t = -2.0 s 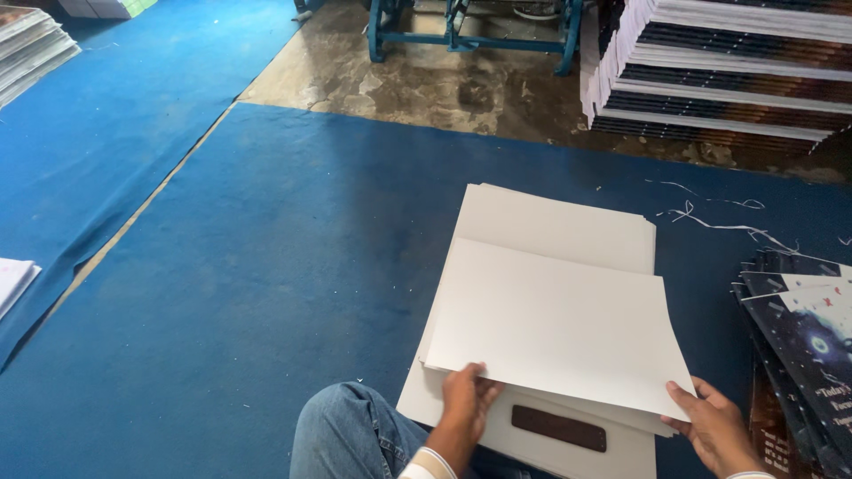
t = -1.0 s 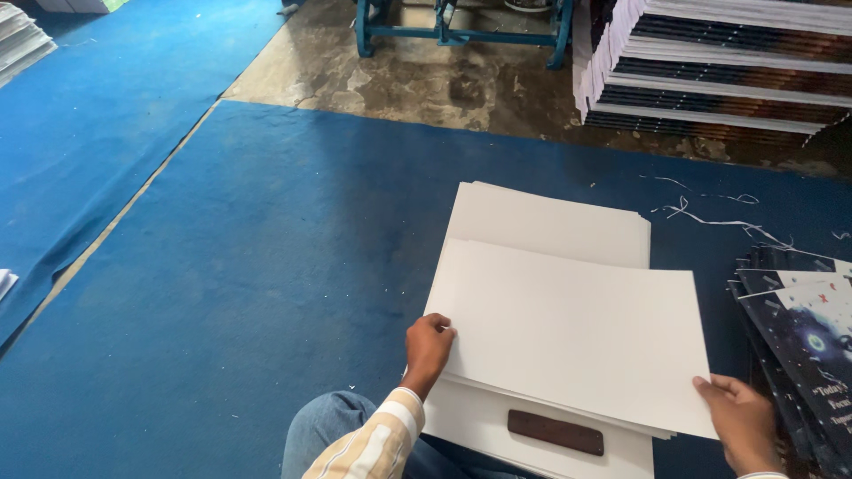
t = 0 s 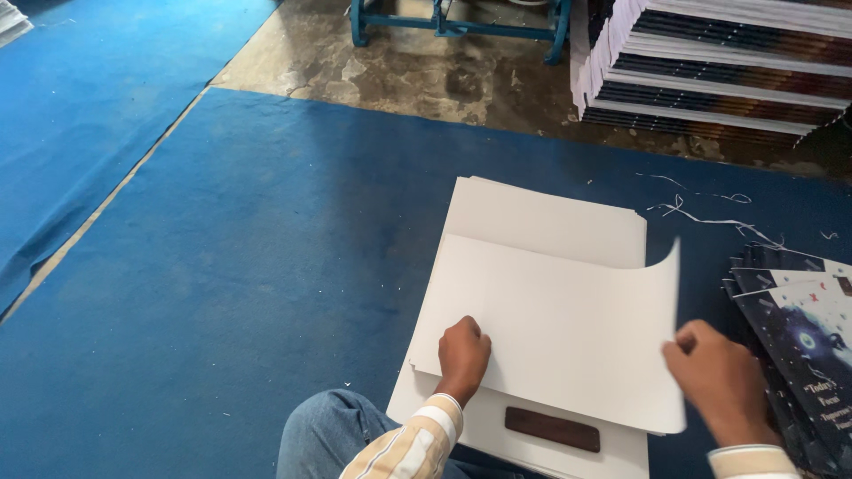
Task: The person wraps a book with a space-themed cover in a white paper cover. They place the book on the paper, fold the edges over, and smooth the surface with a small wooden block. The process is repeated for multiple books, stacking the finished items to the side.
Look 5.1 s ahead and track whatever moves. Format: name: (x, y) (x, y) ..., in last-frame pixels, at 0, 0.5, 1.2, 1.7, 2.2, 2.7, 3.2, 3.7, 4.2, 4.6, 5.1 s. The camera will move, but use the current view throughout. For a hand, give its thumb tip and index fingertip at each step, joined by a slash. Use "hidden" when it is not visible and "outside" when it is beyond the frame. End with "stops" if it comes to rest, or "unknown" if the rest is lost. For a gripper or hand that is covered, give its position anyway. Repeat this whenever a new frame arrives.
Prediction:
space-themed cover sheet with white inside: (592, 333) (591, 322) (571, 325) (565, 326) (556, 325) (551, 325) (545, 322) stops
left hand: (480, 338)/(477, 340) (481, 331)/(479, 334) (480, 332)/(476, 333) (476, 330)/(477, 323) (470, 323)/(472, 310) (486, 329)/(471, 307) (487, 329)/(474, 312) (479, 327)/(474, 316) (473, 323)/(474, 315) (473, 323)/(473, 318) (475, 328)/(478, 302)
right hand: (668, 348)/(681, 345) (595, 324)/(603, 328) (567, 341)/(607, 295) (556, 335)/(591, 297) (568, 329)/(592, 290) (556, 330)/(584, 294) (549, 331)/(576, 295) (543, 331)/(571, 295) stops

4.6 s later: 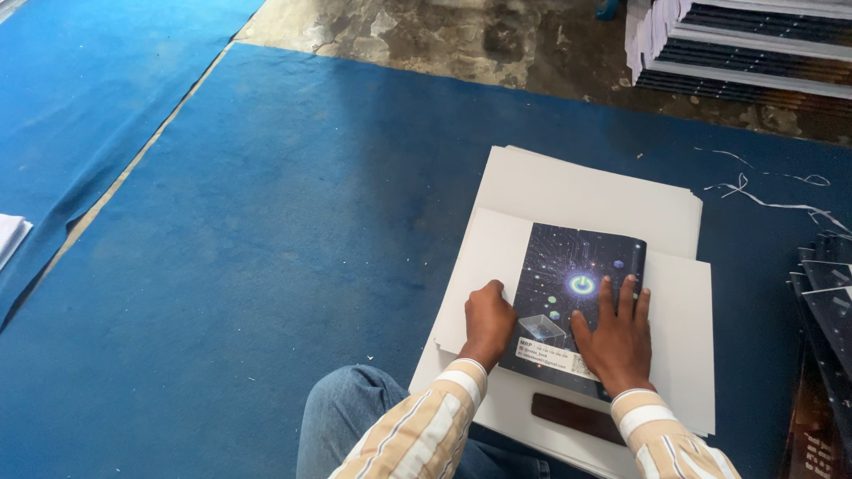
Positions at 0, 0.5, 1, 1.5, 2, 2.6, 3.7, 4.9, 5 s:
dark brown wooden block: (580, 418) (580, 418) (580, 418) (580, 418) (580, 418) (580, 418) (567, 418) (623, 349) (626, 339)
left hand: (501, 303)/(502, 298) (504, 308)/(508, 282) (502, 307)/(506, 284) (520, 306)/(530, 288) (539, 352)/(534, 310) (536, 361)/(565, 305) (530, 359)/(561, 305) stops
right hand: (574, 314)/(608, 279) (574, 317)/(606, 281) (574, 315)/(607, 280) (571, 318)/(602, 284) (567, 312)/(599, 282) (594, 337)/(604, 312) (570, 432)/(581, 426) (623, 359)/(621, 331) (624, 349)/(623, 322)

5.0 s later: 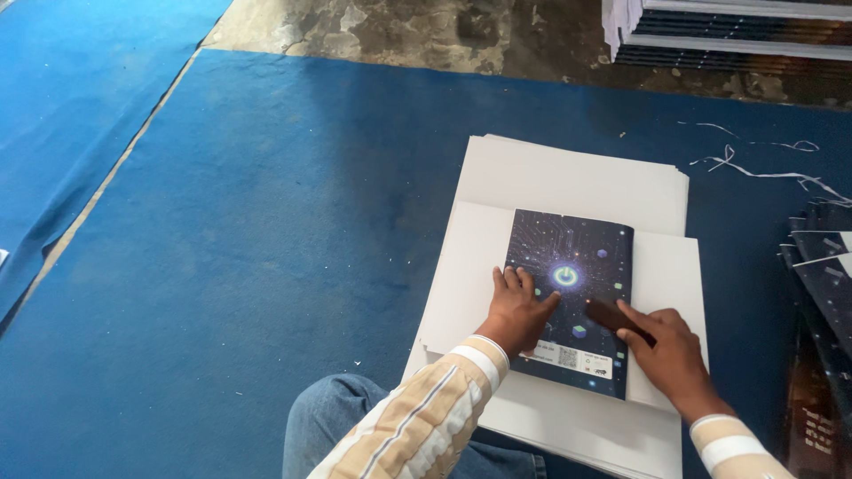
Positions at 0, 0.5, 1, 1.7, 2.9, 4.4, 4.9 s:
space-themed cover sheet with white inside: (566, 298) (568, 301) (568, 301) (566, 301) (566, 300) (589, 301) (655, 279)
dark brown wooden block: (620, 323) (629, 264) (633, 235) (626, 252) (613, 375) (584, 408) (584, 408)
left hand: (527, 345)/(556, 292) (533, 342)/(559, 292) (530, 358)/(558, 297) (528, 357)/(558, 294) (524, 350)/(555, 295) (548, 319)/(537, 268) (483, 297)/(435, 265)
right hand: (619, 333)/(616, 306) (625, 274)/(633, 251) (626, 239)/(639, 220) (620, 259)/(628, 234) (614, 386)/(604, 359) (612, 362)/(661, 345) (718, 332)/(738, 314)

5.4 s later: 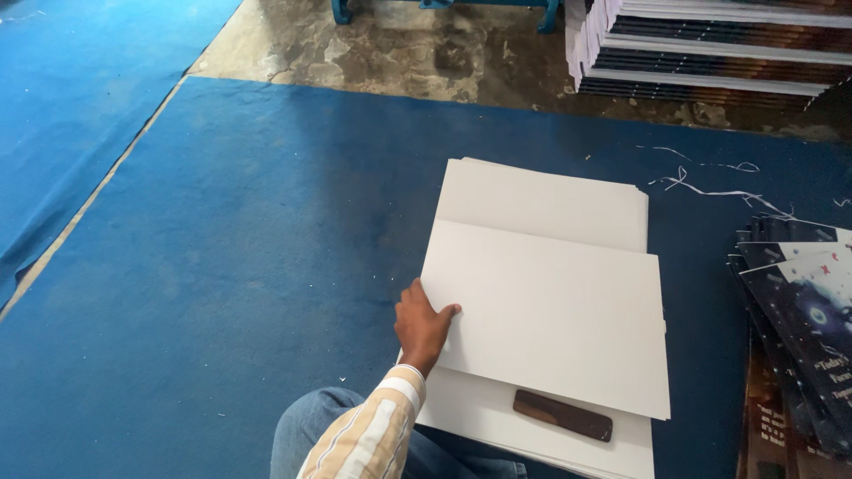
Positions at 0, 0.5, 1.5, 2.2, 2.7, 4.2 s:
space-themed cover sheet with white inside: (724, 300) (819, 310) (802, 308) stops
space-themed cover sheet with white inside: (546, 314) (549, 313) (592, 322) (595, 323) (565, 313) (548, 310)
left hand: (458, 308)/(419, 282) (442, 289)/(423, 276) (474, 306)/(457, 279) (478, 314)/(471, 286) (486, 318)/(474, 284) (468, 305)/(460, 283)
right hand: (770, 351)/(801, 333) (758, 362)/(785, 346) (701, 364)/(710, 370) (705, 349)/(725, 334) (610, 318)/(605, 298) (549, 319)/(576, 273)

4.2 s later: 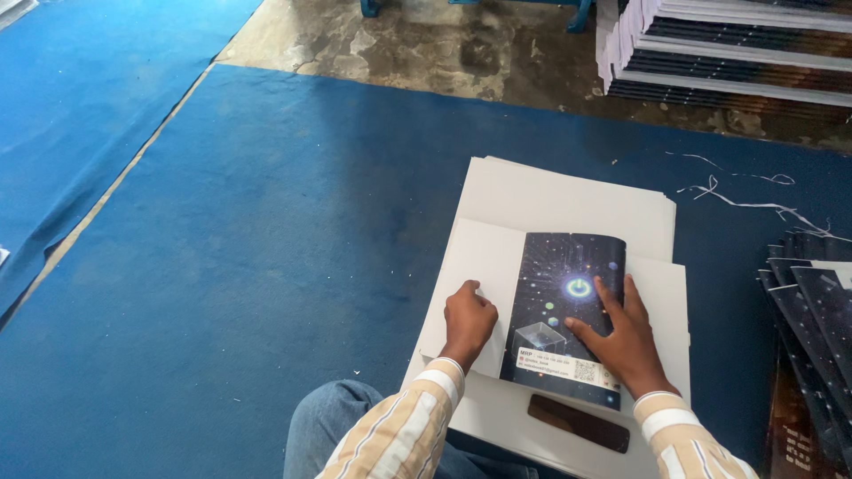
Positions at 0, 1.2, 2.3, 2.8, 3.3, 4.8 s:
dark brown wooden block: (579, 423) (579, 423) (579, 423) (579, 423) (579, 423) (570, 384)
left hand: (484, 305)/(476, 283) (483, 308)/(467, 272) (500, 319)/(503, 308) (513, 354)/(507, 311) (513, 356)/(535, 302) (509, 353)/(531, 304)
right hand: (566, 324)/(596, 280) (542, 323)/(573, 279) (539, 323)/(570, 286) (538, 322)/(569, 283) (562, 330)/(577, 294) (583, 400)/(565, 363)

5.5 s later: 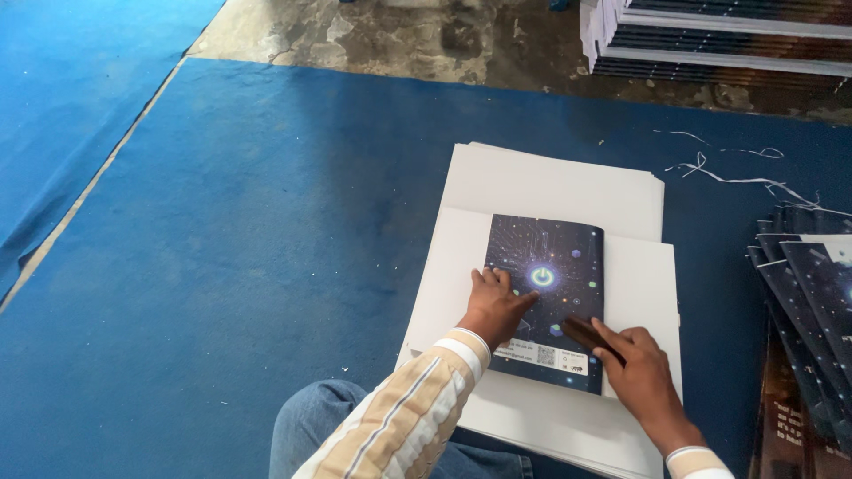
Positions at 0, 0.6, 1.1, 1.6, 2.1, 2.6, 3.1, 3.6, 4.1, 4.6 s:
dark brown wooden block: (594, 341) (598, 298) (606, 262) (610, 238) (602, 245) (594, 273) (590, 320) (587, 361) (584, 380) (567, 410)
right hand: (595, 352)/(591, 325) (602, 309)/(601, 282) (606, 271)/(612, 248) (607, 246)/(620, 227) (602, 255)/(608, 232) (596, 283)/(599, 258) (592, 329)/(587, 302) (589, 372)/(580, 342) (587, 394)/(577, 365) (568, 391)/(582, 381)

